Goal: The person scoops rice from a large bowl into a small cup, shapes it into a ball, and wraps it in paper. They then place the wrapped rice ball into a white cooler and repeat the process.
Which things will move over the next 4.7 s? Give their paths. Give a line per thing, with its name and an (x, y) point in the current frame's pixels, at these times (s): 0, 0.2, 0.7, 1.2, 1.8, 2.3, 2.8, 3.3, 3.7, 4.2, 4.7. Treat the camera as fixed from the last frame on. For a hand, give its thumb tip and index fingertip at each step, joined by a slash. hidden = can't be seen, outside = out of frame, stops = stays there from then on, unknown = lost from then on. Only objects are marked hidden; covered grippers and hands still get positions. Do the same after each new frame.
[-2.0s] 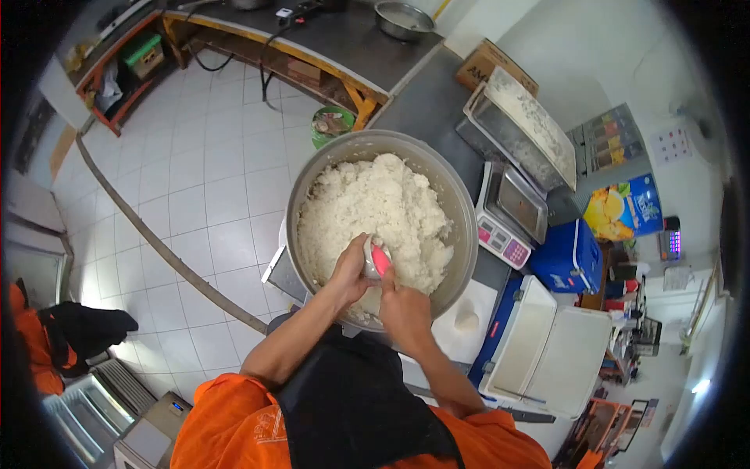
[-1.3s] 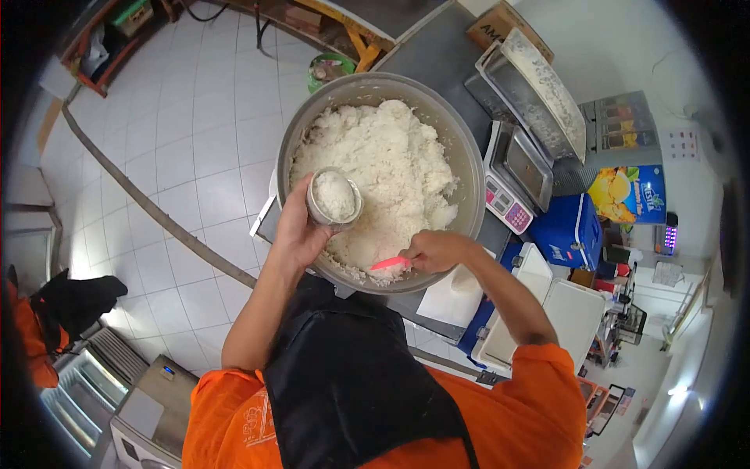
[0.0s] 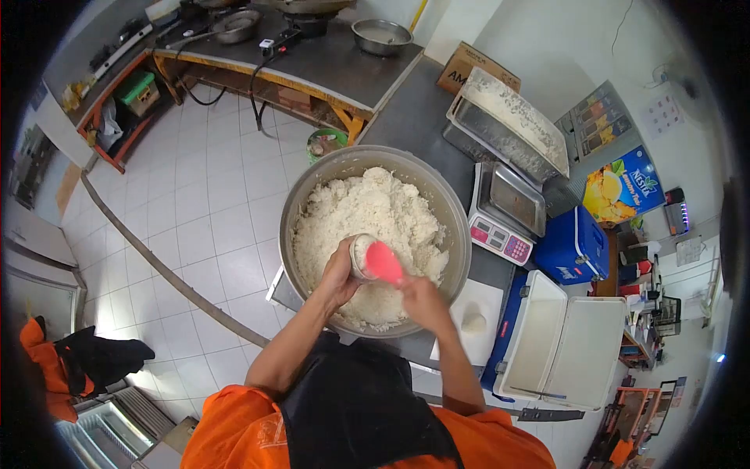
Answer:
small metal cup: (364, 258) (369, 265) (319, 259) (409, 333) (424, 325) stops
pink rice paddle: (384, 264) (376, 258) (371, 271) (358, 294) stops
rice ball: (364, 254) (369, 262) (319, 256) (410, 332) (424, 324) stops
left hand: (354, 238)/(370, 238) (356, 242)/(371, 243) (301, 244)/(322, 237) (392, 310)/(415, 314) (440, 361)/(435, 365) (466, 351)/(463, 345) (469, 356)/(466, 335) (464, 317)/(463, 314) (482, 330)/(487, 322) (481, 337)/(485, 323) (477, 341)/(480, 333)
right hand: (400, 280)/(398, 283) (396, 269)/(392, 271) (386, 281)/(390, 281) (397, 352)/(462, 327) (425, 342)/(457, 320) (483, 346)/(483, 344) (479, 341)/(478, 342) (491, 325)/(491, 324) (494, 306)/(493, 303) (487, 303)/(489, 300) (487, 334)/(487, 329)

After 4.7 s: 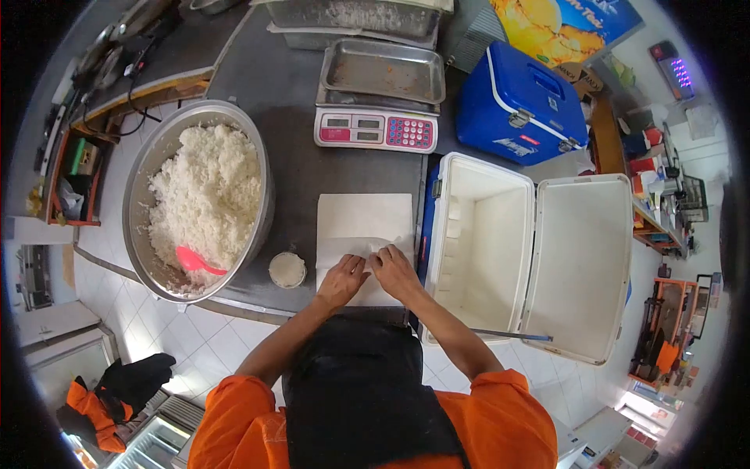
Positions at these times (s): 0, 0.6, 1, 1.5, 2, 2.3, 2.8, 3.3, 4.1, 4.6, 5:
rice ball: (366, 250) (367, 250) (368, 251) (358, 255) (384, 274) (455, 286) (484, 219) (470, 207) (451, 203) (451, 203) hidden
white wrapping paper sheet: (366, 250) (367, 250) (368, 251) (359, 255) (385, 274) (455, 286) (483, 220) (470, 208) (451, 203) (451, 203) hidden
left hand: (365, 276)/(365, 265) (344, 258)/(345, 242) (349, 252)/(355, 242) (358, 281)/(346, 251) (378, 254)/(388, 264) (443, 262)/(454, 268) (457, 208)/(451, 200) (455, 224)/(454, 211) (488, 250)/(487, 232) (424, 317)/(421, 302) (313, 315)/(310, 311)
right hand: (377, 266)/(377, 258) (386, 260)/(389, 253) (389, 253)/(388, 244) (347, 268)/(371, 245) (379, 286)/(401, 260) (439, 298)/(462, 274) (487, 219)/(482, 222) (469, 206)/(477, 211) (459, 213)/(456, 216) (452, 248)/(452, 247) (472, 262)/(468, 262)

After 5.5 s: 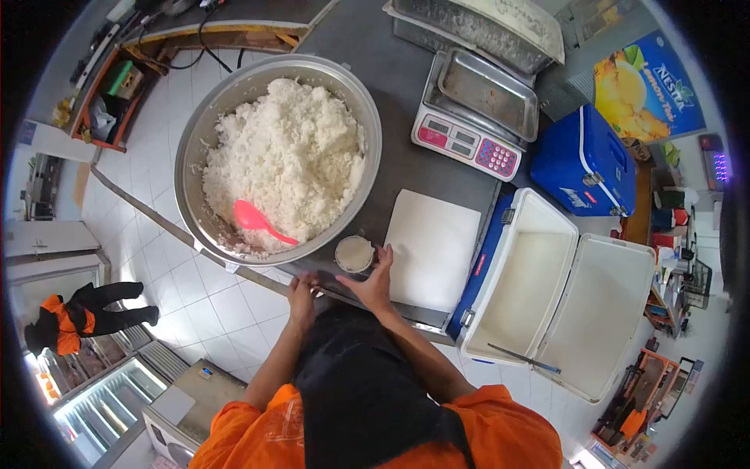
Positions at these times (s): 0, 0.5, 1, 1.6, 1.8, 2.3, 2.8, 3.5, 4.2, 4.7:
small metal cup: (355, 254) (384, 270) (438, 257) (383, 280) (318, 309) (209, 287) (201, 269) (221, 266) (214, 256) (178, 258)
pink rice paddle: (255, 219) (255, 219) (255, 219) (255, 219) (255, 219) (247, 218) (249, 163) (252, 200) (268, 222) (244, 204)
rice ball: (355, 254) (383, 268) (437, 257) stops
left hand: (306, 271)/(312, 271) (363, 247)/(380, 252) (445, 270)/(449, 252) (390, 282)/(381, 264) (306, 299)/(317, 295) (191, 282)/(210, 274) (186, 257)/(203, 253) (205, 254)/(222, 251) (197, 247)/(214, 241) (160, 253)/(178, 244)
right hand: (342, 276)/(389, 244) (377, 290)/(424, 261) (452, 345)/(490, 335) (465, 342)/(477, 333) (433, 309)/(435, 305) (263, 220)/(265, 219) (250, 177)/(261, 173) (252, 217)/(261, 210) (272, 224)/(274, 225) (248, 202)/(254, 194)

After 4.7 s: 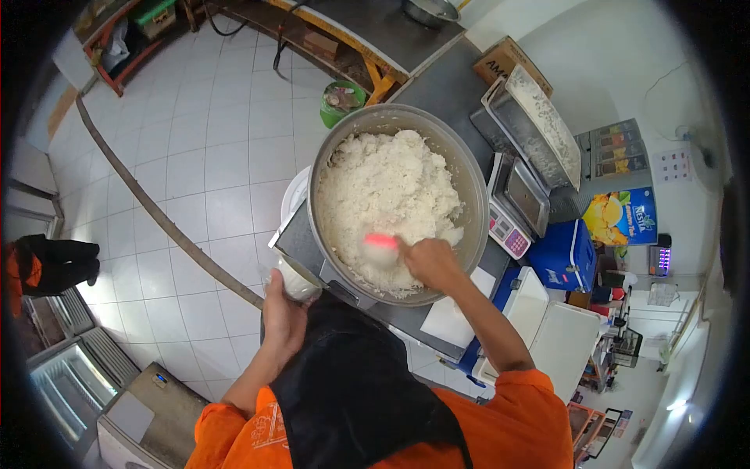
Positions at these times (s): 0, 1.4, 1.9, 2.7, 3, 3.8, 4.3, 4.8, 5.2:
small metal cup: (296, 281) (395, 219) (366, 200) (380, 228) (390, 226) (393, 229) (388, 233) (396, 227) (384, 222)
pink rice paddle: (382, 243) (401, 216) (375, 243) (407, 216) (395, 228) (406, 221) (410, 224) (435, 229) (401, 235)
rice ball: hidden (395, 217) (367, 196) (382, 225) (391, 224) (393, 228) (388, 232) (398, 226) (385, 221)
left hand: (271, 270)/(292, 263) (385, 196)/(402, 200) (350, 182)/(371, 177) (365, 204)/(380, 204) (383, 200)/(399, 207) (382, 201)/(400, 209) (380, 209)/(397, 216) (388, 206)/(407, 212) (375, 199)/(392, 204)
right hand: (409, 248)/(403, 239) (423, 250)/(429, 232) (406, 258)/(401, 247) (427, 239)/(419, 228) (417, 261)/(421, 239) (433, 248)/(424, 249) (440, 251)/(435, 254) (448, 257)/(435, 263) (431, 257)/(421, 267)

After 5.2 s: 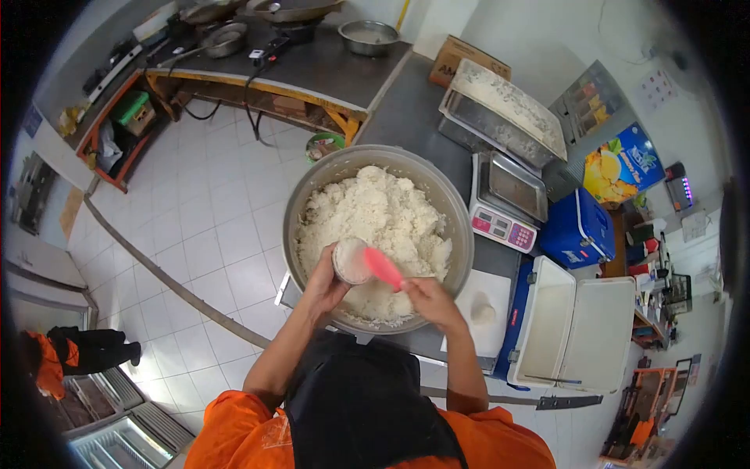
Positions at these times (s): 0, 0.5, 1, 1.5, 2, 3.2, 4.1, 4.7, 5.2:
small metal cup: (353, 261) (403, 318) (432, 319) stops
pink rice paddle: (383, 267) (368, 300) stops
rice ball: (353, 260) (404, 316) (431, 317) stops
left hand: (336, 243)/(355, 243) (382, 292)/(408, 294) (431, 351)/(431, 360) (465, 340)/(465, 333) (470, 336)/(465, 331) (472, 342)/(468, 332) (487, 330)/(491, 320) (489, 332)/(493, 317) (483, 330)/(486, 321)
right hand: (403, 282)/(399, 294) (391, 345)/(457, 295) (422, 332)/(455, 309) (509, 340)/(511, 335) (477, 341)/(481, 337) (488, 336)/(488, 336) (498, 301)/(498, 300) (495, 299)/(495, 287) (493, 323)/(493, 321)

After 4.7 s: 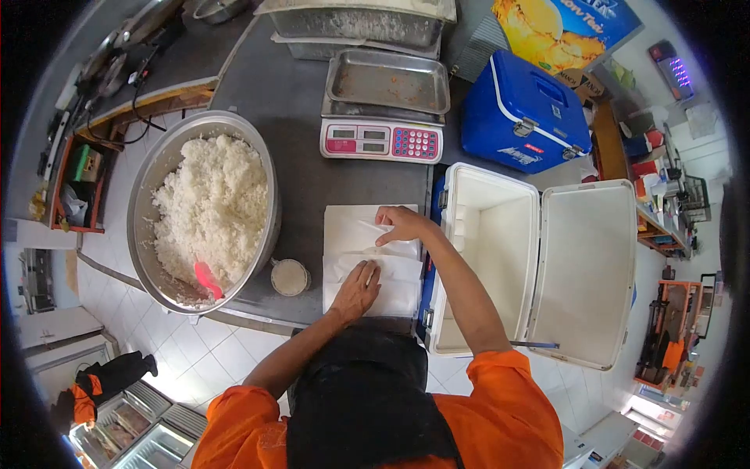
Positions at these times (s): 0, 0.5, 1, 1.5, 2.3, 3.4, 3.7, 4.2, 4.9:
small metal cup: (289, 278) (289, 278) (289, 278) (289, 278) (289, 278) (289, 278) (289, 278) (289, 278) (351, 289)
rice ball: (373, 254) (373, 254) (374, 264) (376, 261) (370, 259) (449, 300) (463, 306) stops
white wrapping paper sheet: (373, 251) (372, 260) (374, 264) (377, 262) (369, 258) (450, 300) (463, 306) stops
rice ball: (289, 278) (289, 278) (289, 278) (289, 278) (289, 278) (289, 278) (289, 278) (289, 278) (351, 289)
left hand: (378, 288)/(377, 268) (370, 286)/(373, 273) (355, 280)/(360, 264) (359, 249)/(364, 239) (361, 285)/(357, 259) (426, 309)/(417, 294) (386, 351)/(380, 341) (347, 333)/(333, 329) (355, 307)/(325, 268)
right hand: (380, 241)/(382, 223) (381, 276)/(381, 271) (390, 283)/(390, 274) (401, 258)/(403, 250) (360, 268)/(386, 250) (474, 299)/(469, 284) (461, 306)/(456, 299) (467, 279)/(472, 277) (365, 276)/(347, 276)

